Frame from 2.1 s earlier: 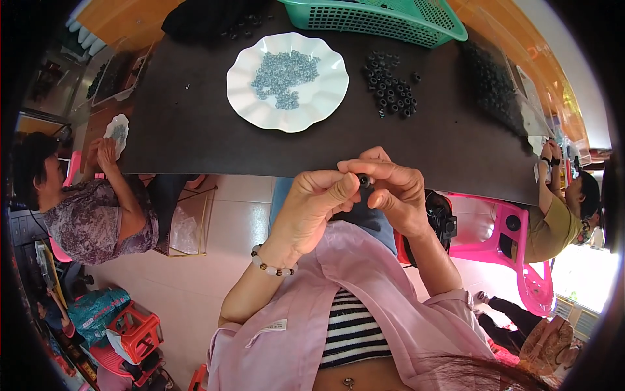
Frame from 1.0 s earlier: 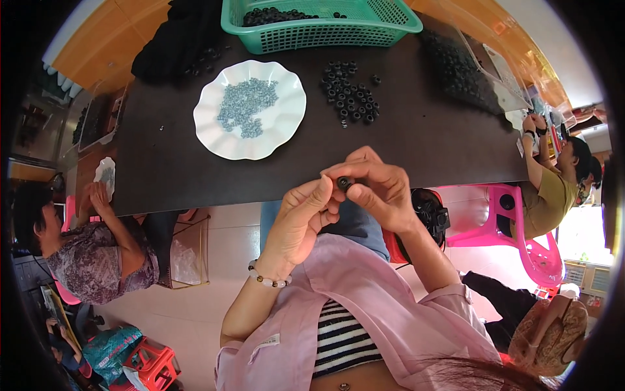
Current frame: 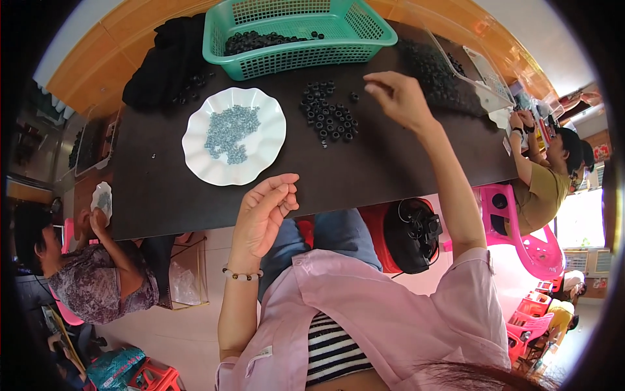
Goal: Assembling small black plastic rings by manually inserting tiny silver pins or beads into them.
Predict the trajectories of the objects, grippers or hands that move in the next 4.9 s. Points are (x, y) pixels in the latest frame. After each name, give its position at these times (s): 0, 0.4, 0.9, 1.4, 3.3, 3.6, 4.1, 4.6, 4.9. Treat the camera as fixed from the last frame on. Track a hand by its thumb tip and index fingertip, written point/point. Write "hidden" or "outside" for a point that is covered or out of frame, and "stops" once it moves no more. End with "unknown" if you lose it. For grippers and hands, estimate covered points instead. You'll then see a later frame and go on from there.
black plastic ring: hidden hidden hidden hidden (319, 170) (318, 187) (316, 186) (308, 199) (310, 204)
left hand: (283, 188)/(294, 177) (285, 189)/(295, 179) (288, 187)/(299, 176) (284, 189)/(296, 179) (289, 182)/(301, 175) (303, 185)/(316, 183) (305, 191)/(318, 192) (294, 201)/(304, 201) (294, 204)/(306, 208)
right hand: (373, 88)/(371, 77) (352, 95)/(357, 86) (349, 96)/(350, 85) (362, 104)/(359, 93) (327, 171)/(324, 155) (321, 192)/(316, 181) (321, 193)/(307, 181) (315, 206)/(308, 189) (319, 208)/(314, 196)

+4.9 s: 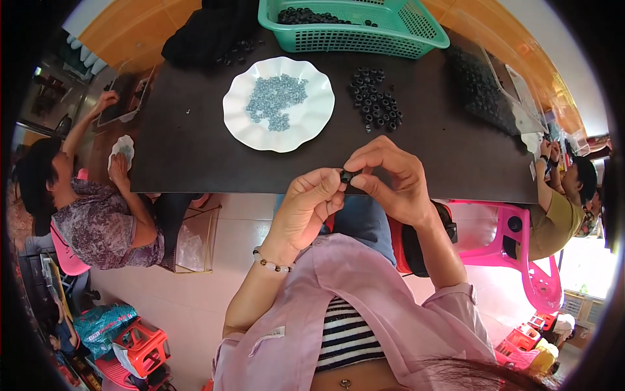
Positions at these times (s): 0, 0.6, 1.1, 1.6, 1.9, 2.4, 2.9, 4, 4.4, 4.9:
black plastic ring: (347, 177) (350, 180) (333, 167) (321, 162) (335, 159) (333, 159) (332, 162) (330, 168) (331, 167) (339, 179)
tiny silvery bead: (368, 128) (368, 128) (368, 128) (361, 130) (358, 137) (352, 154) (340, 162) (331, 168) (332, 168) (339, 179)
left hand: (331, 173)/(341, 181) (338, 177)/(353, 183) (323, 166)/(334, 169) (315, 162)/(324, 163) (324, 159)/(334, 163) (325, 159)/(338, 162) (333, 167)/(335, 159) (323, 170)/(339, 166) (323, 168)/(337, 168) (330, 178)/(343, 180)
right hand: (355, 182)/(353, 169) (353, 190)/(350, 172) (361, 168)/(356, 152) (371, 130)/(369, 124) (373, 129)/(370, 127) (359, 145)/(354, 146) (346, 159)/(342, 152) (400, 107)/(396, 111) (405, 87)/(403, 84) (405, 93)/(398, 89)

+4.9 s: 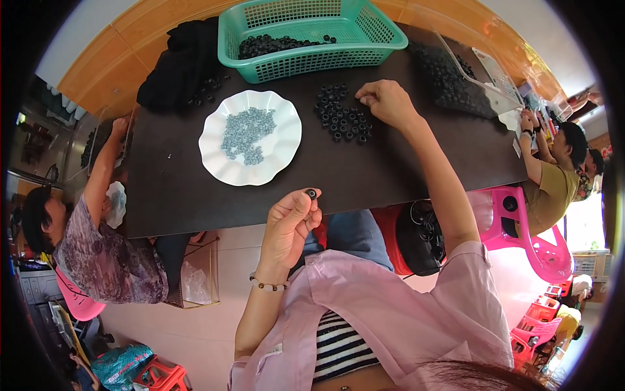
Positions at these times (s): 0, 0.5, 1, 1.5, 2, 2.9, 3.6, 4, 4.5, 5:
black plastic ring: (311, 194) (323, 201) (318, 195) (310, 192) (307, 193) (329, 235) (317, 202) (315, 194) (371, 132) hidden
small black plastic cap: (357, 99) (353, 173) (329, 188) (308, 186) (308, 191) (328, 231) (316, 198) (313, 192) (367, 128) hidden
tiny silvery bead: (311, 194) (323, 202) (316, 194) hidden hidden hidden hidden hidden hidden hidden
left hand: (301, 193)/(316, 194) (312, 202)/(326, 202) (308, 196)/(321, 195) (299, 192)/(313, 190) (305, 195)/(311, 191) (326, 237)/(330, 235) (311, 203)/(320, 207) (308, 199)/(317, 201) (298, 176)/(314, 178) (296, 173)/(310, 165)
right hand: (367, 98)/(361, 96) (359, 171)/(356, 162) (335, 194)/(336, 183) (322, 193)/(321, 181) (320, 194)/(320, 183) (339, 238)/(327, 226) (327, 217)/(312, 195) (323, 214)/(310, 186) (376, 135)/(370, 123) (418, 49)/(416, 41)

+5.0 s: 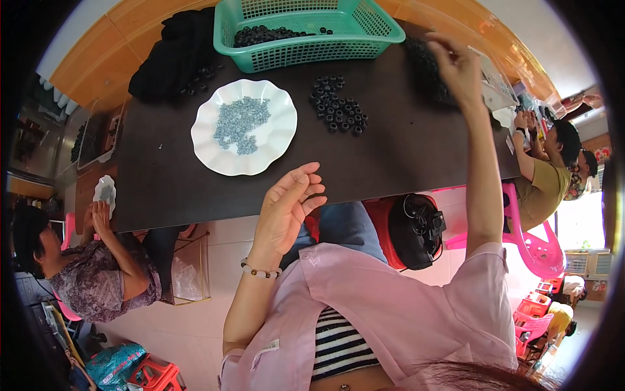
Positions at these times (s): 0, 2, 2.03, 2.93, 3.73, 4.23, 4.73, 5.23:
black plastic ring: hidden hidden hidden hidden (358, 136) (345, 178) (328, 194) (324, 201)
left hand: (303, 175)/(316, 166) (312, 180)/(321, 176) (311, 180)/(320, 176) (307, 183)/(315, 178) (312, 188)/(322, 183) (318, 192)/(332, 189) (311, 194)/(329, 197) (312, 203)/(321, 200)
right hand: (432, 48)/(430, 39) (341, 179)/(342, 169) (341, 177)/(342, 166) (357, 92)/(355, 86) (365, 137)/(349, 126) (354, 178)/(338, 173) (336, 201)/(326, 186) (327, 211)/(323, 193)

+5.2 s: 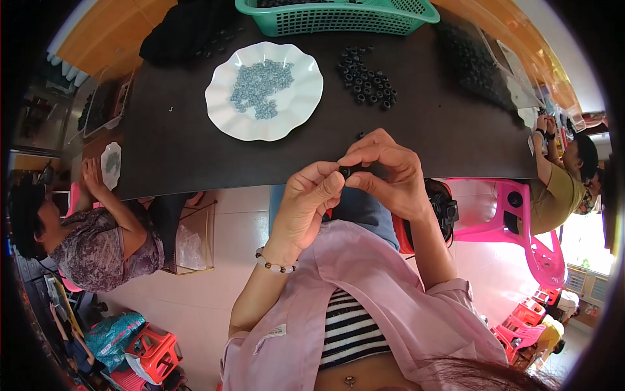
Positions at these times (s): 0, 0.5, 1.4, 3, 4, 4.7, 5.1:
black plastic ring: (345, 172) (341, 178) (294, 174) (294, 167) (294, 158) stops
left hand: (333, 173)/(342, 171) (327, 174)/(343, 178) (282, 173)/(301, 174) (282, 168)/(300, 168) (282, 158)/(301, 159) stops
right hand: (348, 184)/(346, 163) (344, 186)/(339, 171) (293, 100)/(280, 93) (292, 100)/(284, 101) (298, 97)/(293, 97) (293, 99)/(286, 96) (308, 131)/(302, 130)

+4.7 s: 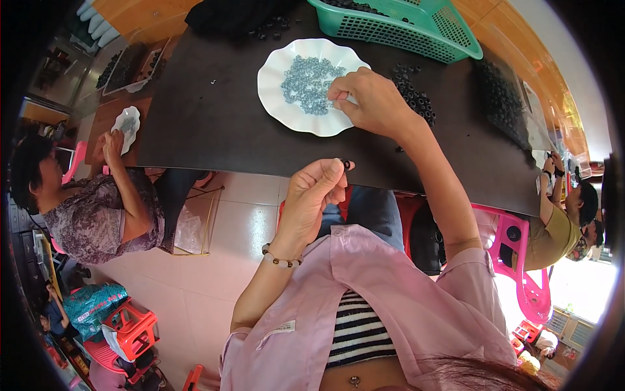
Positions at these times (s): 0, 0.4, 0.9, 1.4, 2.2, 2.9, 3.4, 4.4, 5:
small black plastic cap: (399, 150) (399, 150) (399, 150) (399, 150) (399, 150) (408, 155) (415, 159) (418, 169) (399, 195)
black plastic ring: (346, 164) (347, 165) (369, 181) (373, 178) (373, 181) (373, 181) hidden hidden (388, 193)
tiny silvery bead: hidden (362, 141) (373, 182) (373, 178) (374, 181) (373, 181) hidden hidden (389, 193)
left hand: (335, 162)/(350, 167) (333, 162)/(355, 167) (359, 177)/(369, 180) (361, 176)/(373, 181) stops
right hand: (345, 102)/(337, 96) (372, 141)/(366, 138) (379, 192)/(379, 176) (384, 189)/(385, 169) (400, 177)/(396, 162) (407, 155)/(410, 145) (425, 159)/(416, 150) (426, 169)/(420, 158) (406, 202)/(407, 190)

